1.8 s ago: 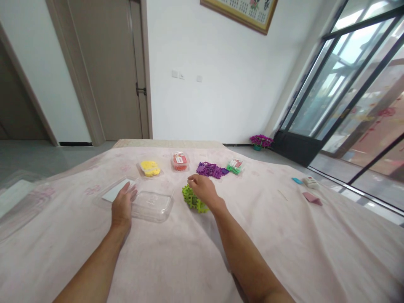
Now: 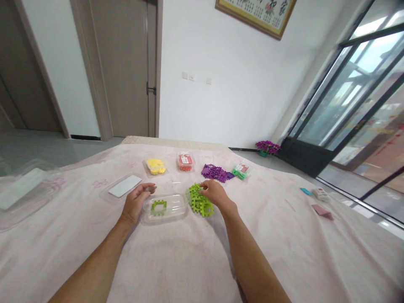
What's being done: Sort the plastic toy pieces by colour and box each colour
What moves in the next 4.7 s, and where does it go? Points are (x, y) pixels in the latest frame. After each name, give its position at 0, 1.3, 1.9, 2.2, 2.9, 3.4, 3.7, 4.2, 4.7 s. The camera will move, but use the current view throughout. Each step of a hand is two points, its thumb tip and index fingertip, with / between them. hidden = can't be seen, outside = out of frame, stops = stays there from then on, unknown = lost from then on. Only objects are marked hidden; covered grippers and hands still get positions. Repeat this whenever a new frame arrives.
lime green toothed piece: (198, 191) (198, 186) (174, 203) (174, 203) (174, 203) (174, 203) hidden hidden hidden
lime green gear piece: hidden hidden hidden (194, 194) (193, 194) (188, 186) (173, 198) (166, 202) (166, 202)
right hand: (201, 192)/(200, 187) (200, 185)/(201, 183) (187, 189)/(184, 185) (202, 184)/(199, 181) (195, 198)/(196, 192) (188, 183)/(190, 183) (172, 194)/(173, 192) (204, 183)/(202, 177) (206, 194)/(207, 188)

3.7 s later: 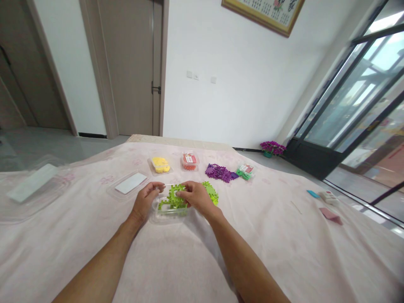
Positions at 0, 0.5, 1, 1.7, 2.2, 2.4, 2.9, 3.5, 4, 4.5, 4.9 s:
lime green flat toothed tile: hidden hidden (210, 192) (181, 200) (181, 200) (181, 200) (181, 200) hidden hidden hidden hidden
lime green toothed frame piece: hidden hidden (210, 209) (210, 209) (209, 206) (208, 207) (207, 194) (171, 201) (167, 203) (164, 202) (161, 199)
right hand: (177, 193)/(178, 190) (209, 182)/(206, 177) (210, 193)/(211, 187) (195, 185)/(192, 183) (213, 209)/(208, 195) (212, 209)/(207, 196) (212, 189)/(212, 188) (180, 193)/(181, 183) (174, 203)/(171, 206) (170, 204)/(172, 210) (204, 185)/(204, 184)

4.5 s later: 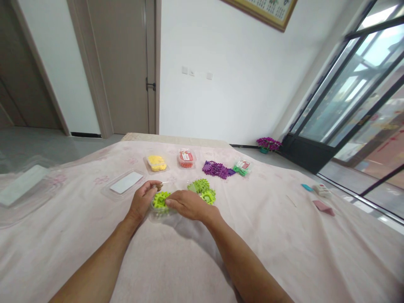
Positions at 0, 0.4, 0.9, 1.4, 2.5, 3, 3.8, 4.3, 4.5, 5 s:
lime green spiky plate piece: hidden (197, 187) (196, 188) (190, 177) (177, 192) (177, 192) (177, 192) hidden hidden hidden
lime green gear ring: hidden hidden hidden (206, 201) (206, 201) (207, 201) (197, 181) (176, 193) stops
left hand: (158, 189)/(160, 184) (151, 186)/(152, 181) (151, 186)/(153, 182) (153, 186)/(155, 182) (167, 186)/(170, 179) (165, 186)/(168, 178) (165, 186)/(167, 178) (165, 185)/(168, 178) (163, 186)/(167, 179) (166, 188)/(170, 191)
right hand: (167, 202)/(169, 208) (202, 182)/(201, 181) (198, 190)/(199, 183) (191, 177)/(192, 175) (207, 192)/(205, 186) (211, 203)/(209, 193) (199, 175)/(202, 172) (184, 186)/(181, 184) (172, 197)/(171, 198) (186, 183)/(187, 190)

